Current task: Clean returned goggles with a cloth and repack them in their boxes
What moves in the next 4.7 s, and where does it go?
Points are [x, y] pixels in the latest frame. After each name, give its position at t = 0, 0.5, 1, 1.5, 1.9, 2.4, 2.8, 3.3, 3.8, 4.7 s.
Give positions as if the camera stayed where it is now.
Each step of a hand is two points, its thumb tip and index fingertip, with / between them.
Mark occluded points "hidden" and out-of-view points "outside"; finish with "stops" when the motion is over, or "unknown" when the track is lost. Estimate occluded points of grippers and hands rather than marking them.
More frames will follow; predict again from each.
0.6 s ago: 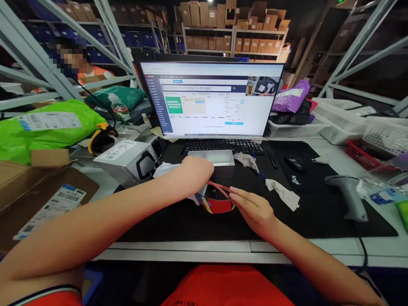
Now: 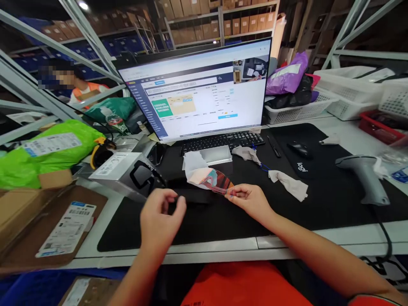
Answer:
red-lens goggles: [215, 181] [215, 183] [206, 203] [205, 197] [205, 193] hidden hidden hidden hidden hidden
white translucent sleeve bag: [196, 167] [189, 168] [174, 195] [165, 204] [199, 195] [289, 139] [287, 141] [290, 144] [270, 164] [247, 172]
gray pouch with blue drawstring: [246, 154] [246, 154] [246, 154] [246, 154] [246, 154] [245, 150] [232, 149] [239, 142] [193, 173] [190, 164]
left hand: [175, 186]/[174, 185] [205, 189]/[204, 199] [186, 212]/[191, 210] [194, 219]/[199, 220] [222, 222]/[223, 228] [259, 166]/[256, 168] [268, 157]/[263, 151] [233, 132]/[233, 134] [200, 192]/[203, 193] [189, 187]/[204, 172]
right hand: [226, 195]/[226, 194] [225, 198]/[221, 200] [227, 202]/[217, 201] [218, 197]/[210, 198] [224, 195]/[213, 197] [293, 153]/[291, 147] [297, 151]/[294, 146] [298, 158]/[296, 147] [279, 179]/[277, 170] [257, 188]/[257, 184]

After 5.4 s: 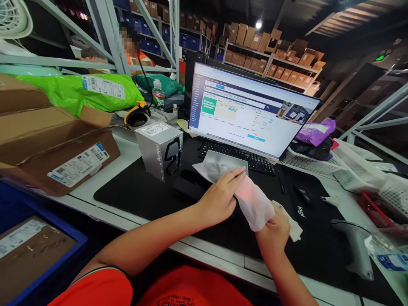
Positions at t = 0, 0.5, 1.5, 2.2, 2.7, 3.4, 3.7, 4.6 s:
white translucent sleeve bag: [253, 202] [251, 198] [233, 201] [241, 190] hidden hidden hidden hidden
gray pouch with blue drawstring: [209, 172] [206, 170] [216, 183] [208, 175] [211, 186] [211, 181] [210, 184] [233, 188]
left hand: [227, 195]/[250, 174] [221, 192]/[249, 169] [214, 186]/[245, 164] [229, 194]/[245, 197] [213, 210]/[218, 213] [217, 228]/[211, 220] [216, 212]/[209, 222] [214, 200]/[209, 208]
right hand: [258, 207]/[253, 202] [250, 199]/[247, 190] [245, 201]/[237, 208] [239, 189]/[230, 184] [228, 190]/[224, 189] [231, 184]/[229, 186] [229, 189]/[227, 191] [283, 172]/[281, 170]

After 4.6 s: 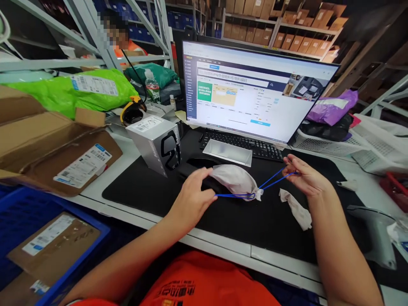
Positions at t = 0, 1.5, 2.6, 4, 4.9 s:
gray pouch with blue drawstring: [235, 180] [206, 199] [212, 187] hidden hidden
black zippered goggles case: [199, 170] hidden [210, 191] [208, 192] [232, 185]
left hand: [213, 195]/[210, 202] [207, 202]/[211, 202] [200, 209]/[195, 178] [189, 194]/[184, 207] [216, 219]/[225, 182]
right hand: [290, 159]/[288, 157] [223, 197]/[207, 188] [232, 206]/[230, 191] [226, 202]/[212, 178] [215, 221]/[215, 215]

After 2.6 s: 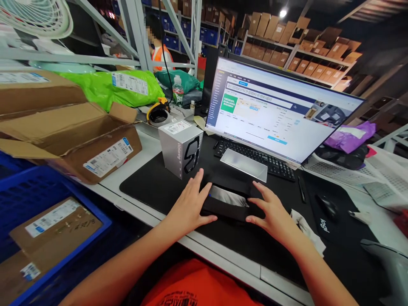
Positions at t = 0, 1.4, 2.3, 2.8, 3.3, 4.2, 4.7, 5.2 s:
black zippered goggles case: [228, 201] [227, 202] [256, 199] [278, 196] [261, 205] [257, 216] [276, 190] [352, 189]
silver inner box tray: [244, 165] [244, 165] [244, 165] [244, 165] [244, 165] [244, 165] [244, 165] [246, 180]
left hand: [213, 218]/[213, 185] [209, 201]/[201, 213] [237, 231]/[243, 194] [264, 230]/[252, 174] [250, 233]/[246, 182] [236, 227]/[259, 196] [247, 200]/[262, 167] [229, 186]/[227, 188]
right hand: [246, 220]/[246, 204] [240, 215]/[230, 188] [239, 233]/[237, 228] [292, 225]/[279, 205] [285, 199]/[281, 176] [287, 182]/[276, 174] [283, 198]/[298, 169] [389, 189]/outside

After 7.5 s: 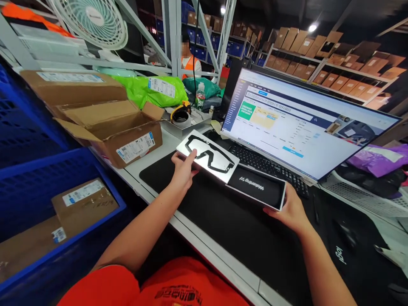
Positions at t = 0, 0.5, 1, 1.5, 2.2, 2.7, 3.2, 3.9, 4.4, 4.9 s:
black zippered goggles case: [256, 185] [260, 178] [254, 184] [260, 195] hidden hidden hidden hidden hidden hidden
silver inner box tray: [256, 187] [258, 181] [255, 185] [266, 196] hidden hidden hidden hidden hidden hidden
silver box with goggles print: [208, 156] [202, 159] [196, 160] [220, 174] [265, 197] [271, 207] [267, 196] [229, 170] [249, 184] [247, 184]
left hand: [195, 149]/[183, 153] [188, 151]/[188, 156] [184, 154]/[181, 157] [211, 168]/[204, 168] [219, 192]/[224, 187] [236, 162]/[234, 153] [240, 159]/[241, 157] [230, 199]/[236, 190] [234, 184]/[235, 161] [232, 180]/[236, 163]
right hand: [264, 205]/[276, 181] [265, 205]/[281, 181] [266, 209]/[278, 181] [246, 217]/[273, 180] [293, 219]/[284, 182] [294, 224]/[285, 190] [287, 213]/[284, 184] [252, 209]/[254, 172] outside [379, 266]/[383, 287]

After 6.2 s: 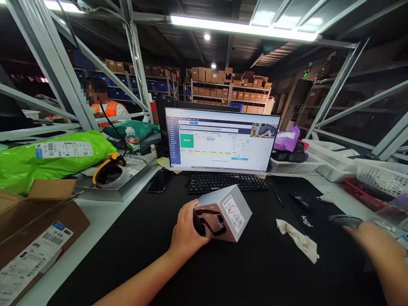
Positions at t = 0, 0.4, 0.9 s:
gray barcode scanner: [349, 223] [357, 236] [357, 236]
right hand: [341, 218]/[350, 220] [293, 191]/[300, 185] [296, 199]/[300, 191]

